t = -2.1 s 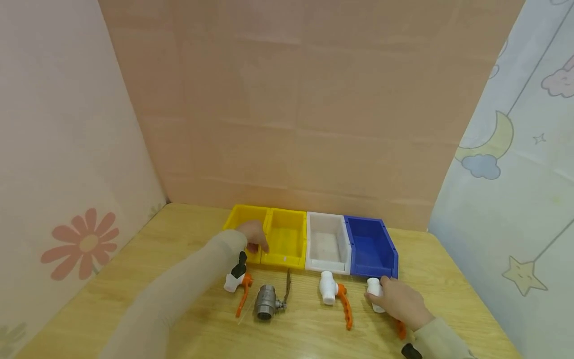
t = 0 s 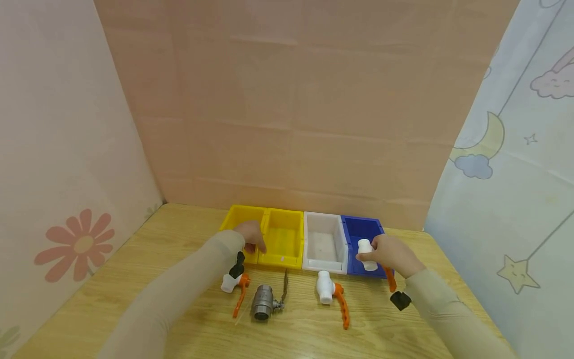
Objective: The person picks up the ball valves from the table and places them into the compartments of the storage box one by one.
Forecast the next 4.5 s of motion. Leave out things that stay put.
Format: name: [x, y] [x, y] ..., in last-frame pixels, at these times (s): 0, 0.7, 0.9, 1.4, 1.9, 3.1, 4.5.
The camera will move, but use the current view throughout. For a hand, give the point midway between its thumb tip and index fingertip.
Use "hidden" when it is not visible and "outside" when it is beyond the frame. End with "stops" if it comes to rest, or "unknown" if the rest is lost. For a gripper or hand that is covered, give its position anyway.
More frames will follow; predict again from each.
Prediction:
white ball valve with orange handle: [371, 257] [366, 233] [361, 231] [359, 232] [359, 233] [357, 242] [357, 247]
right hand: [374, 261] [366, 236] [359, 232] [357, 233] [358, 233] [358, 244] [358, 251]

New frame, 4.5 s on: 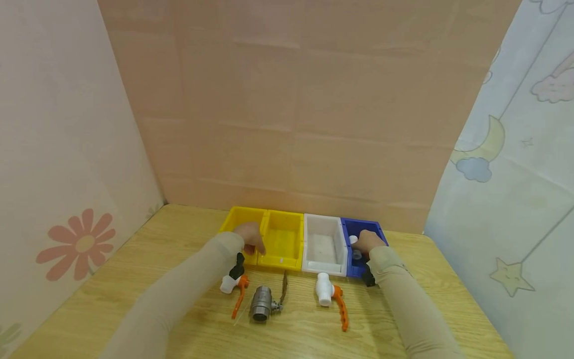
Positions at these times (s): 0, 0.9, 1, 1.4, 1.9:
right hand: [359, 252] [360, 249] [361, 247] [363, 239] [362, 228]

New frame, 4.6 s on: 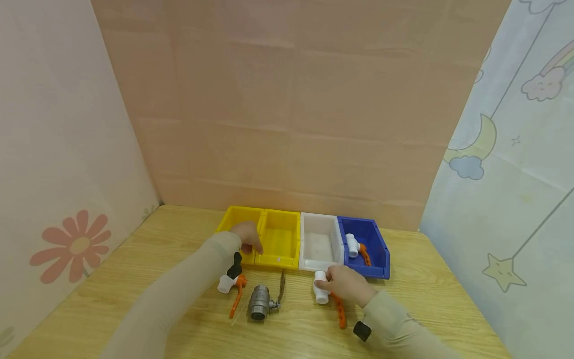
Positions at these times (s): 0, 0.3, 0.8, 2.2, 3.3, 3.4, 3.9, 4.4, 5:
white ball valve with orange handle: [326, 289] [326, 288] [325, 289] hidden [326, 261] [325, 256] [321, 241] [321, 227] [320, 225]

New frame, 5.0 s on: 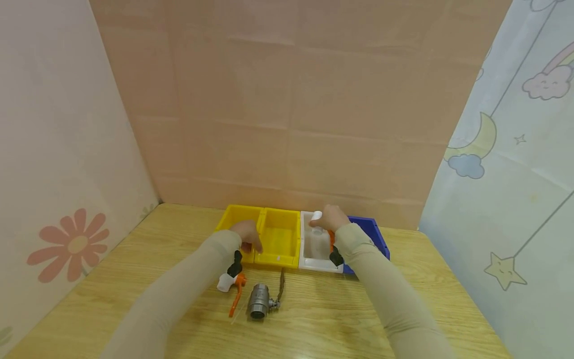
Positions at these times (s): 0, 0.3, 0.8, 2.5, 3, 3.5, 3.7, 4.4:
white ball valve with orange handle: [321, 224] [320, 226] [317, 232] hidden hidden [315, 241] stops

